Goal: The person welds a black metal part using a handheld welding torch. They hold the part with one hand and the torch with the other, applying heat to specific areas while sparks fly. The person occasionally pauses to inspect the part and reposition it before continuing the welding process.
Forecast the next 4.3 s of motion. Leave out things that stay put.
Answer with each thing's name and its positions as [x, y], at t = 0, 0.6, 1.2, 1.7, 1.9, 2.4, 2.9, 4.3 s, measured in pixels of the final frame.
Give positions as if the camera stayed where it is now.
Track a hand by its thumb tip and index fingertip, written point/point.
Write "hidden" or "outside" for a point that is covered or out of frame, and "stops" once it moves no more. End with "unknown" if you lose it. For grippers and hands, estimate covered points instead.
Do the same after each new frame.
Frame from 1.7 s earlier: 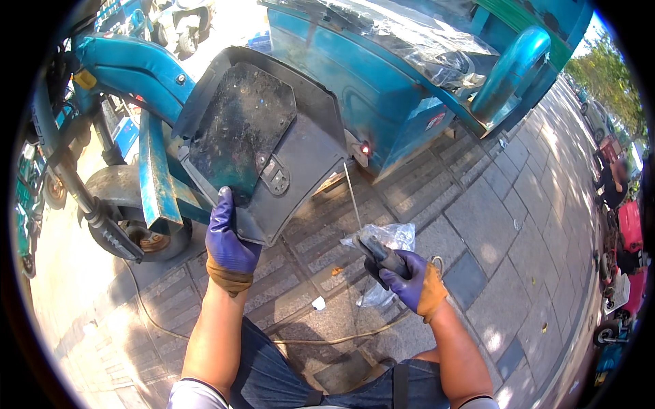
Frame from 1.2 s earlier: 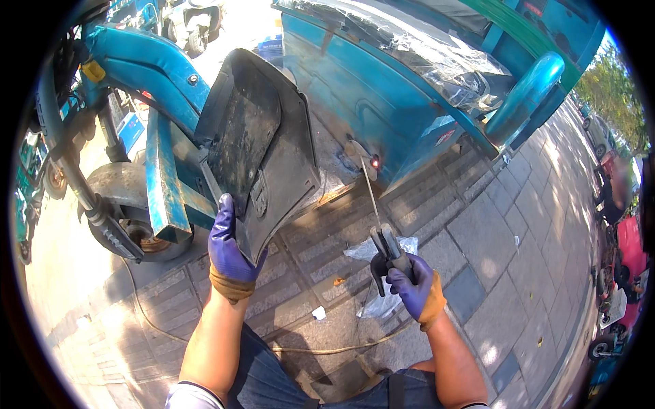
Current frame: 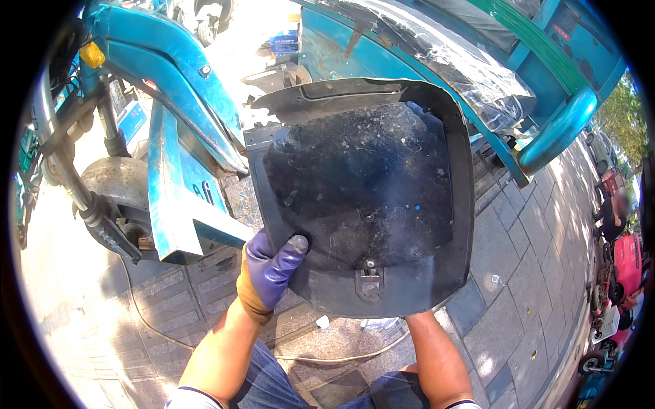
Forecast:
black welding face shield: [362, 194] [290, 166] [362, 192] [281, 162] [329, 170] [324, 168] [339, 173] [285, 161]
left hand: [297, 237]/[302, 228] [241, 210]/[266, 202] [294, 236]/[302, 228] [236, 204]/[260, 197] [263, 214]/[280, 208] [258, 211]/[278, 205] [271, 215]/[284, 212] [243, 205]/[266, 198]
right hand: [376, 275]/[385, 252] [374, 259]/[386, 242] [375, 269]/[384, 247] [372, 256]/[386, 239] [371, 264]/[383, 244] [369, 265]/[380, 243] [371, 265]/[383, 245] [367, 259]/[378, 240]

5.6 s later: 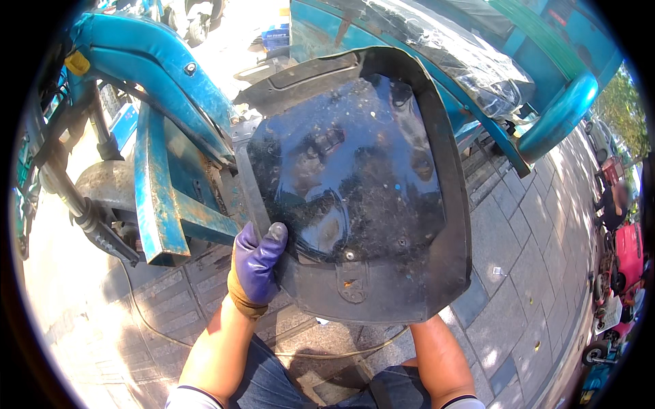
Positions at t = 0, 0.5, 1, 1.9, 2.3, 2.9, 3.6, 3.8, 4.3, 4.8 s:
black welding face shield: [354, 184] [264, 155] [367, 201] [333, 173] [306, 161] [295, 153] [388, 206] [379, 193] [318, 161] [390, 211]
welding electrode holder with rod: hidden [361, 234] hidden hidden [373, 254] [432, 248] stops
left hand: [277, 227]/[290, 218] [233, 202]/[254, 200] [297, 236]/[301, 231] [265, 212]/[280, 208] [248, 206]/[269, 197] [264, 221]/[265, 194] [328, 248]/[324, 245] [311, 233]/[313, 229] [263, 211]/[278, 202] [325, 247]/[323, 242]
right hand: [371, 259]/[382, 237] [366, 251]/[378, 231] [373, 262]/[383, 239] [370, 253]/[381, 234] [373, 265]/[381, 244] [440, 253]/[425, 258] [431, 273]/[432, 263] [442, 258]/[434, 256] [442, 247]/[427, 254] [431, 268]/[432, 259]

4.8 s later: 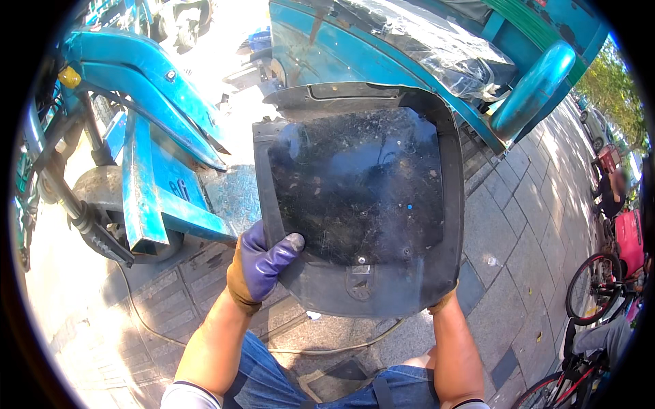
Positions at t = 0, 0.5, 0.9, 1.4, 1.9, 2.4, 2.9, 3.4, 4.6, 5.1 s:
black welding face shield: [360, 198] [275, 151] [351, 189] [290, 157] [278, 150] [338, 177] [279, 152] [346, 187] [280, 152] [254, 143]
left hand: [296, 236]/[296, 231] [231, 201]/[251, 191] [288, 228]/[289, 225] [240, 202]/[259, 192] [237, 201]/[253, 192] [277, 222]/[281, 211] [237, 202]/[252, 193] [290, 230]/[292, 227] [232, 223]/[250, 198] [251, 236]/[224, 200]
right hand: [414, 257]/[415, 248] [421, 234]/[407, 240] [415, 251]/[415, 240] [422, 234]/[407, 238] [419, 234]/[406, 240] [418, 244]/[411, 240] [419, 233]/[404, 239] [416, 251]/[413, 244] [409, 248]/[397, 252] [414, 253]/[402, 254]

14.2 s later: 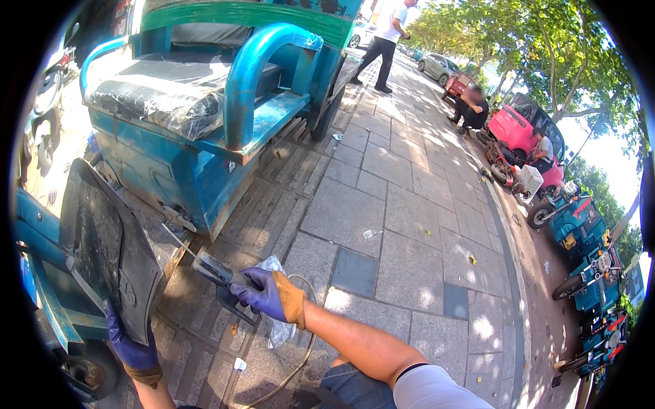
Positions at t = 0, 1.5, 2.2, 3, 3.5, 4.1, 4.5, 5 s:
black welding face shield: [110, 247] [113, 248] [173, 255] [119, 249] [115, 249] [111, 249] stops
welding electrode holder with rod: [224, 280] [238, 260] [231, 262] [224, 264] [225, 267] [226, 268] [226, 267] [237, 261]
left hand: [134, 318]/[107, 298] [106, 303]/[115, 289] [150, 307]/[155, 310] [120, 315]/[114, 295] [117, 315]/[112, 296] [110, 313]/[113, 297] [113, 311]/[115, 294] [107, 299]/[116, 295]
right hand: [232, 287]/[237, 287] [240, 262]/[245, 272] [254, 279]/[253, 269] [230, 270]/[236, 275] [231, 274]/[233, 274] [230, 274]/[234, 273] [231, 273]/[236, 273] [239, 264]/[243, 271]

